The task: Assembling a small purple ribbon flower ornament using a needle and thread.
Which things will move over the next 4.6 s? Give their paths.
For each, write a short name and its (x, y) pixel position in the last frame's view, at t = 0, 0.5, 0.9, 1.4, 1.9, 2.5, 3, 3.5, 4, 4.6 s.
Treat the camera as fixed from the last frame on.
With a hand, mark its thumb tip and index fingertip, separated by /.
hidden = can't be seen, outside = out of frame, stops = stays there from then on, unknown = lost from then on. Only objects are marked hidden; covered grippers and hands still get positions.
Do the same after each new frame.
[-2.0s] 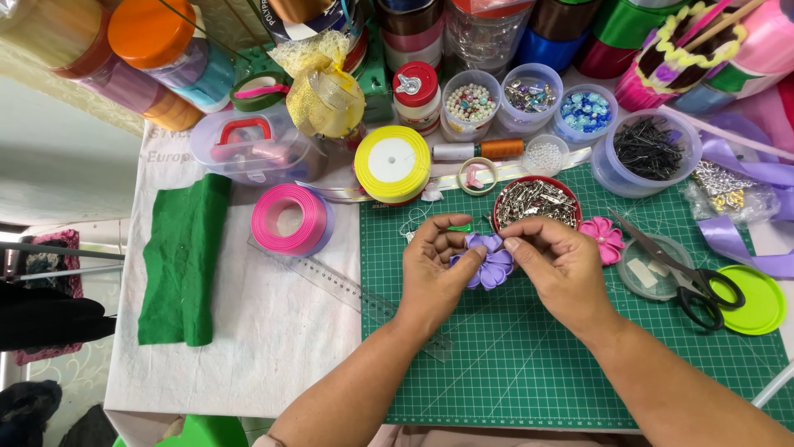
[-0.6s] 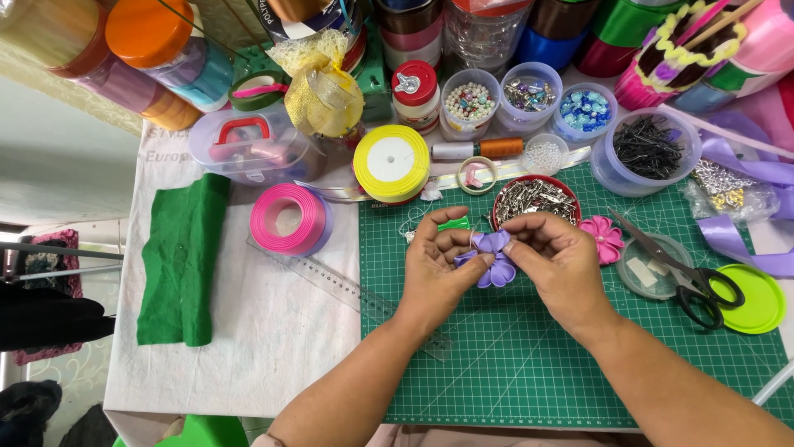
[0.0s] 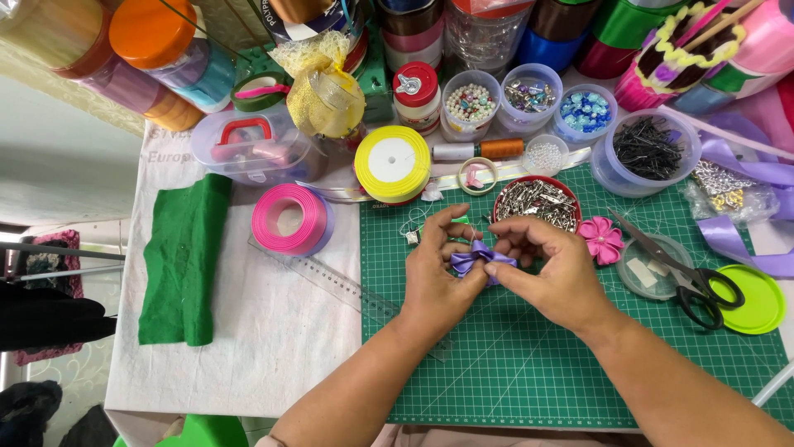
purple ribbon flower: (480, 261) (478, 274) (481, 253) (478, 236) (484, 239) (465, 234) (458, 232) (476, 250) (477, 261) (479, 275)
short purple ribbon piece: hidden hidden hidden (503, 239) (506, 242) (527, 224) (555, 211) (522, 228) (506, 245) (494, 254)
left hand: (479, 265)/(463, 208) (460, 241)/(439, 197) (452, 224)/(420, 188) (488, 250)/(450, 202) (492, 258)/(452, 199) (480, 248)/(441, 197) (470, 245)/(437, 198) (476, 275)/(477, 226) (498, 260)/(496, 239) (492, 256)/(492, 251)
right hand: (490, 270)/(487, 230) (496, 272)/(486, 241) (497, 255)/(495, 220) (492, 253)/(501, 218) (494, 255)/(504, 218) (513, 233)/(530, 204) (539, 218)/(560, 192) (512, 241)/(524, 208) (495, 256)/(503, 227) (501, 247)/(496, 245)

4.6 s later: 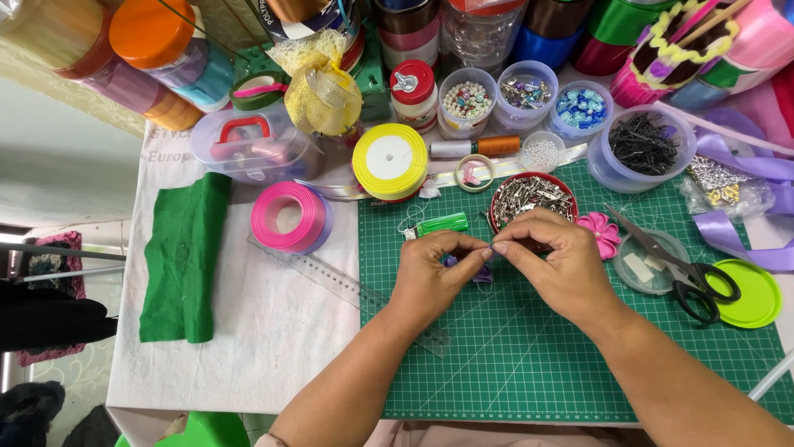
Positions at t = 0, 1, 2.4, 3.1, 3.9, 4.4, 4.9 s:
black-handled scissors: (679, 267) (679, 267) (679, 267) (679, 267) (678, 270) (573, 309) (559, 303)
right hand: (499, 243)/(493, 240) (501, 237)/(496, 241) (495, 241)/(492, 244) (500, 237)/(501, 246) (696, 306)/(713, 290) (581, 362)/(610, 347) (571, 340)/(596, 344)

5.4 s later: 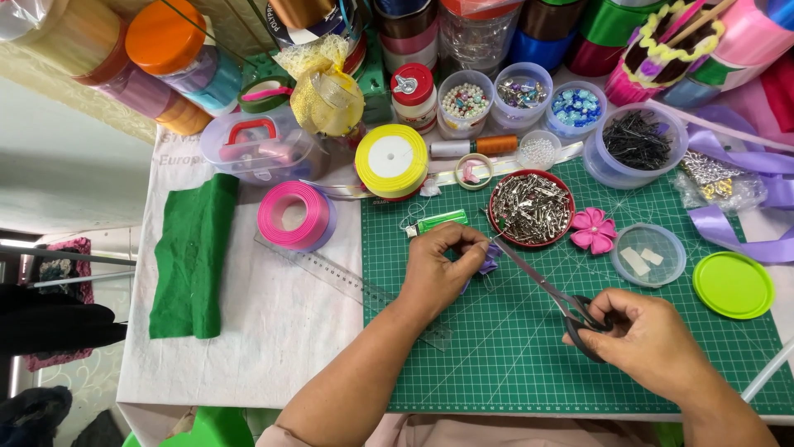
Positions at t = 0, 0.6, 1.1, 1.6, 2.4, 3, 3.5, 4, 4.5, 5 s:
purple ribbon flower: (485, 262) (487, 261) (484, 260) (486, 261) (486, 266) (488, 267) (489, 265) (472, 253) (473, 236) (489, 236)
black-handled scissors: (556, 294) (557, 292) (698, 263) (699, 270) stops
short purple ribbon piece: (493, 251) (494, 251) (496, 247) (498, 250) (506, 241) (552, 242) (521, 272) (629, 201) (626, 220) (626, 220)
left hand: (483, 245)/(487, 249) (485, 246)/(486, 250) (483, 241)/(485, 243) (488, 244)/(491, 245) (500, 264)/(496, 232) (497, 258)/(494, 254) (498, 255)/(495, 254) (476, 236)/(476, 237) (480, 241)/(484, 239) (492, 244)/(464, 203)
right hand: (575, 334)/(598, 335) (572, 331)/(598, 334) (700, 297)/(733, 297) (520, 288)/(522, 242) (516, 247)/(513, 226) (569, 234)/(569, 225) (512, 298)/(520, 265) (625, 219)/(631, 189) (486, 237)/(479, 236) (503, 227)/(497, 233)

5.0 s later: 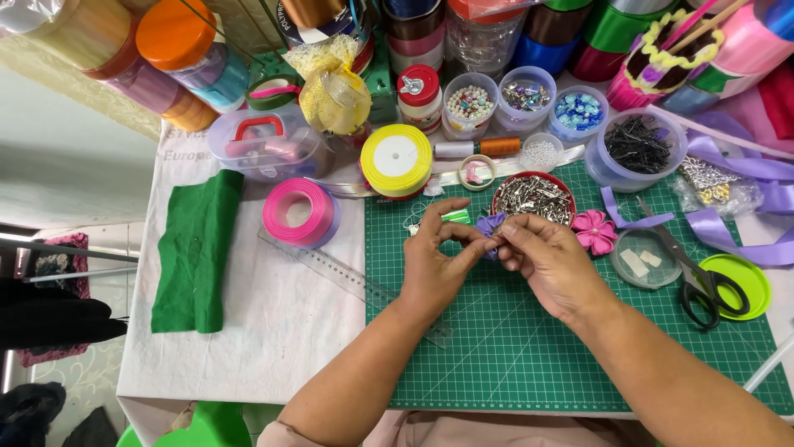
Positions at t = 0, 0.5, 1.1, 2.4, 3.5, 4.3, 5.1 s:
purple ribbon flower: (490, 233) (481, 245) (487, 249) (493, 267) (480, 273) (481, 255) (489, 108)
needle with thread: (495, 235) (498, 239) (515, 231) (500, 240) (493, 256) (494, 252) (508, 108)
left hand: (492, 242)/(466, 200) (489, 235)/(498, 229) (495, 247)/(490, 240) (506, 267)/(502, 264) (487, 273)/(486, 272) (491, 254)/(486, 258) (470, 96)/(475, 92)
right hand: (503, 226)/(498, 231) (510, 243)/(503, 252) (522, 226)/(524, 228) (504, 237)/(506, 232) (502, 257)/(477, 236) (502, 249)/(492, 255) (515, 110)/(515, 104)

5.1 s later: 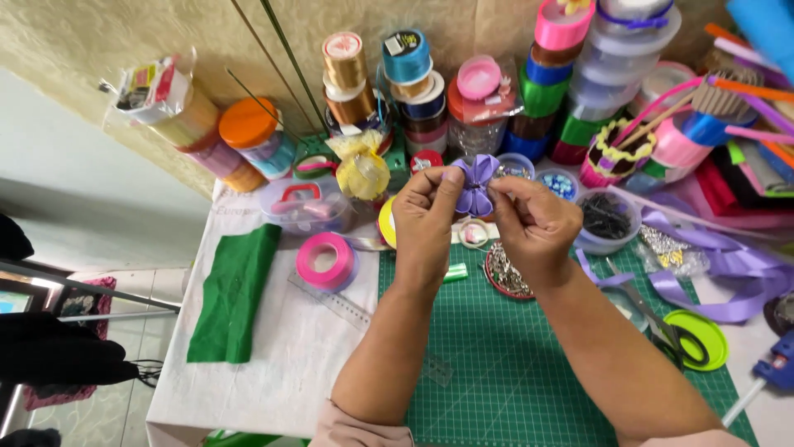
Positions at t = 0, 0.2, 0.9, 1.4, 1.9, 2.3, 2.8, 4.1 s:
left hand: (461, 175)/(466, 171) (493, 191)/(469, 164) (477, 188)/(429, 151) (478, 190)/(440, 156) (477, 188)/(439, 148) (478, 193)/(466, 160) (480, 189)/(442, 148) (470, 187)/(431, 148)
right hand: (494, 187)/(493, 183) (491, 185)/(485, 185) (490, 194)/(485, 194) (494, 187)/(493, 168) (503, 185)/(505, 166) (501, 177)/(497, 179) (494, 195)/(494, 196) (474, 189)/(474, 183)

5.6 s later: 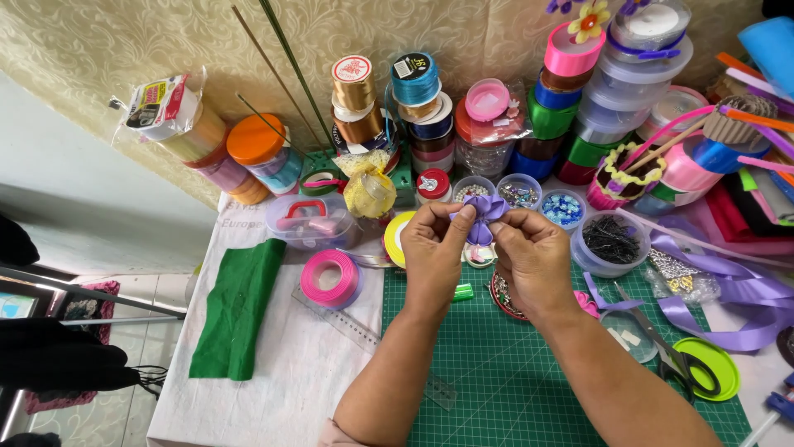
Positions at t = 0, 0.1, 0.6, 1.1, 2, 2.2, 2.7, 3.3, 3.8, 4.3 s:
purple ribbon flower: (483, 215) (483, 215) (489, 209) (477, 221) (463, 264) (469, 267) (446, 267) (433, 267) (431, 260) (441, 262)
needle with thread: hidden hidden hidden hidden (479, 240) (483, 240) (510, 215) (529, 205) (526, 205) (474, 239)
left hand: (469, 209)/(466, 208) (470, 209)/(467, 210) (494, 231)/(457, 186) (497, 244)/(450, 176) (477, 246)/(473, 231) (484, 256)/(484, 245) (458, 251)/(460, 247) (449, 249)/(447, 252) (443, 238)/(442, 241) (455, 243)/(457, 240)
right hand: (493, 225)/(491, 225) (492, 226)/(490, 224) (499, 220)/(497, 215) (490, 227)/(489, 224) (490, 234)/(480, 237) (490, 232)/(481, 236) (526, 201)/(524, 203) (555, 183)/(560, 187) (558, 189)/(560, 192) (526, 230)/(513, 215)

